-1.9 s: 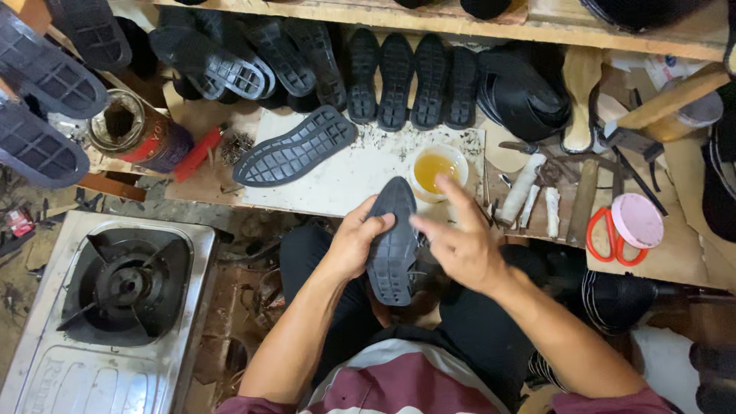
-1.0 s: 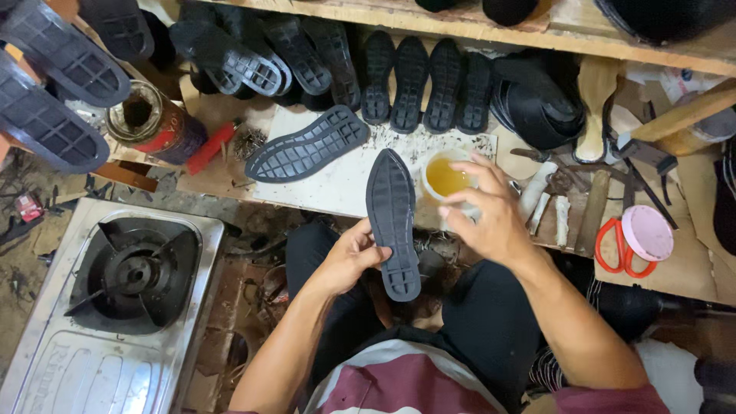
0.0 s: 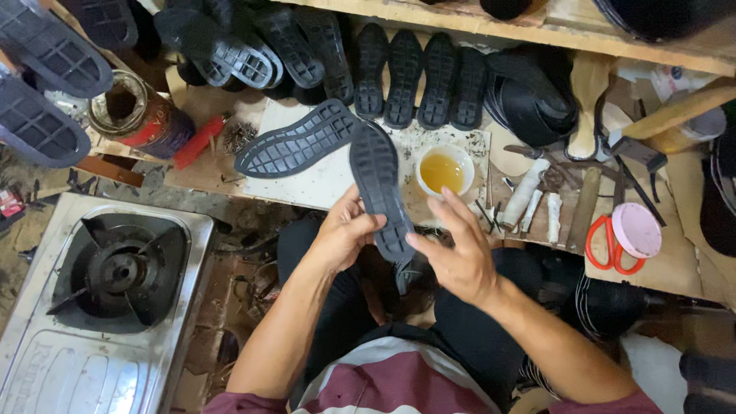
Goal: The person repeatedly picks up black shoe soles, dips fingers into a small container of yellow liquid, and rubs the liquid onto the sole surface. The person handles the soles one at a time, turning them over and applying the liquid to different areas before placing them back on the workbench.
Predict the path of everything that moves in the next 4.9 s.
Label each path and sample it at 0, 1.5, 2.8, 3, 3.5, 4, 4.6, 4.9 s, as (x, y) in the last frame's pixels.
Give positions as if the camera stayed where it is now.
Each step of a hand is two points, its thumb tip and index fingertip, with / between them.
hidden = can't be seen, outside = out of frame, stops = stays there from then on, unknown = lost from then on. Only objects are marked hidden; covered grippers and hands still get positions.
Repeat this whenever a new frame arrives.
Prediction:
black rubber shoe sole: (381, 193) (375, 243) (373, 236) (384, 231) (389, 227) (384, 203) (372, 202) (363, 249)
left hand: (382, 221)/(386, 182) (376, 244)/(383, 202) (379, 249)/(385, 215) (380, 257)/(392, 213) (386, 249)/(397, 201) (386, 222)/(384, 174) (385, 261)/(381, 208) (338, 236)/(382, 220)
right hand: (427, 239)/(405, 234) (438, 207)/(444, 207) (444, 213)/(453, 196) (437, 216)/(439, 205) (434, 224)/(416, 212) (433, 229)/(408, 218) (423, 232)/(429, 175) (427, 223)/(407, 181)

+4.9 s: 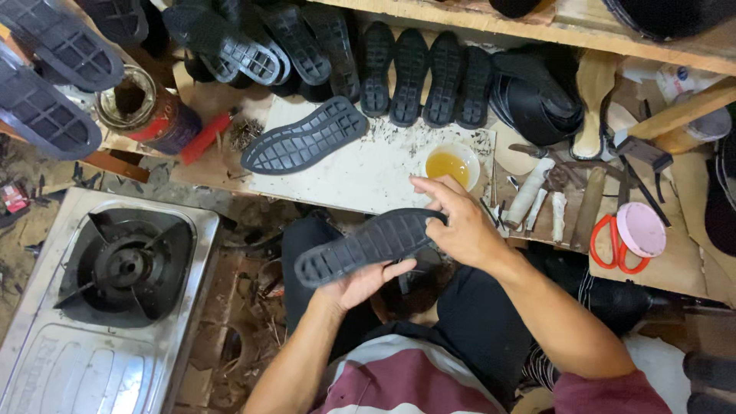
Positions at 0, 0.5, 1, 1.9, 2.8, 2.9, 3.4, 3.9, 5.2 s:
black rubber shoe sole: (370, 246) (369, 254) (383, 248) (370, 235) (372, 208) (375, 207) (403, 191) (387, 193) outside
left hand: (346, 233)/(390, 218) (306, 231)/(374, 207) (315, 223)/(393, 199) (295, 213)/(377, 181) (309, 185)/(375, 164) (310, 184)/(375, 164) (319, 191)/(392, 166) (305, 199)/(380, 166) (401, 291)/(396, 281)
right hand: (435, 221)/(415, 179) (431, 200)/(443, 172) (452, 215)/(430, 192) (444, 195)/(454, 190) (372, 295)/(363, 261) (372, 290)/(366, 256) (377, 272)/(371, 236) (373, 255)/(370, 219) outside

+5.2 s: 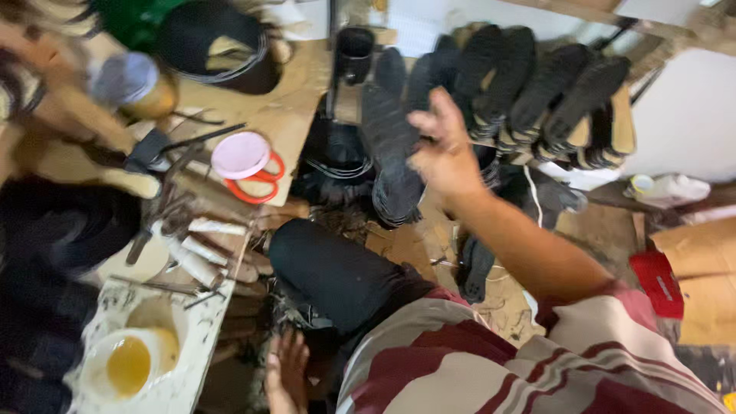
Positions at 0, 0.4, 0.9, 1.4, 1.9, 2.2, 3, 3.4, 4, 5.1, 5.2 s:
black rubber shoe sole: (391, 149) (592, 112) (602, 131) hidden hidden hidden hidden hidden hidden hidden hidden
black rubber shoe sole: outside outside outside outside outside outside outside (199, 404) (193, 366) (163, 362) (153, 372)
left hand: (268, 343)/(273, 333) (290, 340)/(290, 340) (293, 337)/(293, 337) (274, 343)/(297, 345) outside outside outside outside (115, 392)/(116, 365) (135, 396)/(107, 378) (120, 405)/(95, 387)
right hand: (417, 164)/(437, 98) (648, 85)/(687, 77) (634, 80)/(684, 55) (364, 158)/(346, 140) (259, 250)/(233, 236) (251, 266)/(223, 256) (152, 329)/(109, 311) (114, 326)/(100, 325) (140, 327)/(98, 373) (157, 339)/(120, 383) (167, 351)/(141, 383)

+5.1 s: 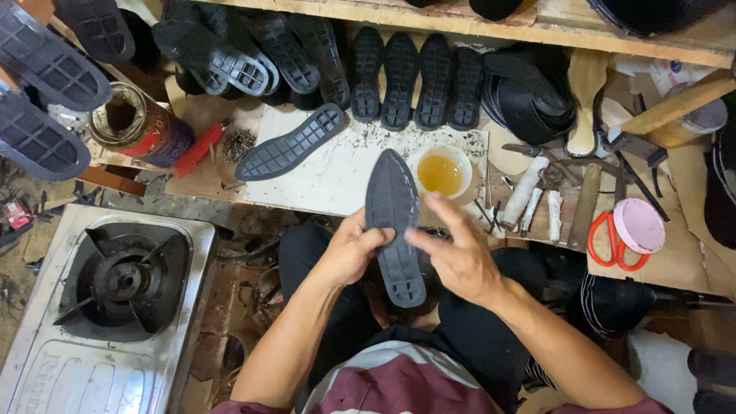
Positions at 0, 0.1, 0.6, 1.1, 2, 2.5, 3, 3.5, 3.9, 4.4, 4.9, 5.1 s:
black rubber shoe sole: (396, 228) (388, 222) (383, 228) (385, 223) (375, 192) (410, 247) (377, 230) (389, 231) (399, 240) (391, 219) (385, 225) (391, 229)
left hand: (390, 233)/(400, 208) (384, 225)/(393, 201) (383, 243)/(389, 213) (379, 243)/(392, 202) (397, 222)/(385, 183) (369, 257)/(395, 240) (380, 241)/(382, 213) (387, 235)/(398, 198) (399, 252)/(412, 214) (392, 224)/(394, 195) (379, 238)/(391, 200) (386, 245)/(395, 199)
right hand: (435, 243)/(410, 231) (430, 256)/(415, 251) (442, 215)/(450, 194) (426, 251)/(403, 250) (421, 236)/(424, 202) (443, 210)/(440, 158) (429, 211)/(437, 181) (421, 244)/(406, 219) (445, 206)/(420, 193) (418, 247)/(415, 215) (425, 237)/(405, 230) (437, 219)/(416, 209)

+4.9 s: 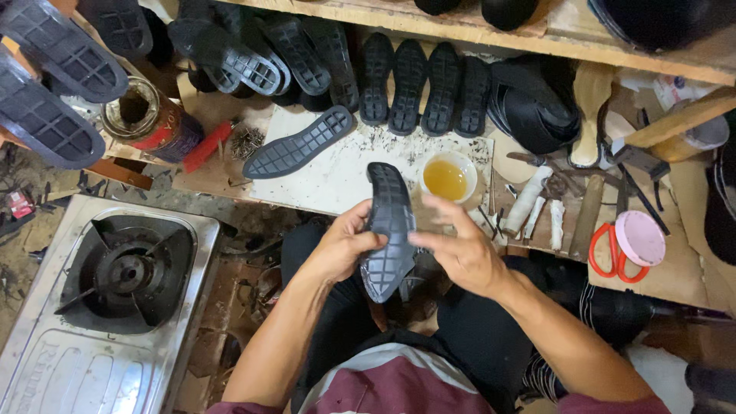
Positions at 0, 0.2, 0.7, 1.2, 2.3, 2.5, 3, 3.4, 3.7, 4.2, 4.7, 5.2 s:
black rubber shoe sole: (390, 230) (396, 234) (396, 219) (380, 191) (360, 262) (364, 260) (379, 255) (361, 249) (365, 248) (380, 226) (375, 208) (367, 234)
left hand: (384, 243)/(397, 205) (391, 249)/(401, 205) (396, 235)/(400, 185) (394, 212)/(381, 165) (320, 234)/(371, 209) (310, 236)/(371, 205) (317, 225)/(390, 202) (297, 221)/(370, 192) (297, 219)/(376, 189) (315, 193)/(388, 171) (311, 182)/(377, 157) (329, 202)/(357, 193)
right hand: (430, 243)/(411, 236) (442, 225)/(422, 215) (437, 227)/(417, 220) (432, 248)/(407, 246) (438, 211)/(451, 198) (445, 198)/(455, 197) (406, 240)/(399, 213) (426, 215)/(430, 202) (440, 206)/(450, 201) (384, 274)/(377, 249) (363, 293)/(356, 263) (389, 271)/(407, 228)

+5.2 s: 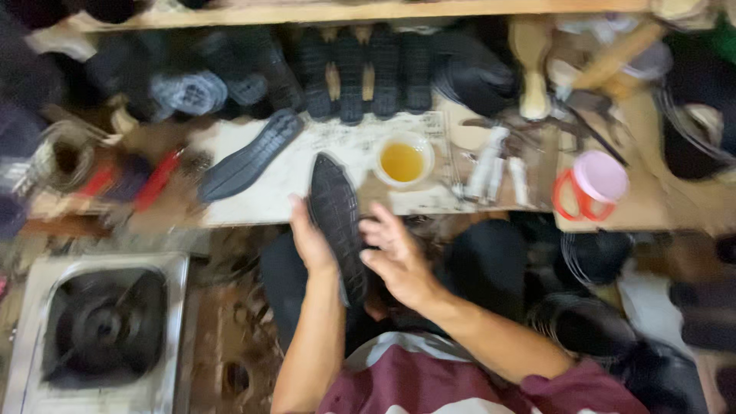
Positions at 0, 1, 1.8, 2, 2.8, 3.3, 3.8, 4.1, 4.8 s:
black rubber shoe sole: (338, 224) (591, 313) (698, 335) (711, 330) hidden hidden hidden hidden hidden
left hand: (291, 201)/(319, 186) (334, 281)/(343, 293) (351, 278)/(348, 301) (347, 273)/(352, 296) (358, 266)/(367, 274) (230, 193)/(216, 164) (231, 206)/(200, 195) (232, 199)/(197, 188) (222, 187)/(200, 182)
right hand: (366, 257)/(375, 209) (584, 336)/(652, 320) (716, 351)/outside outside unknown

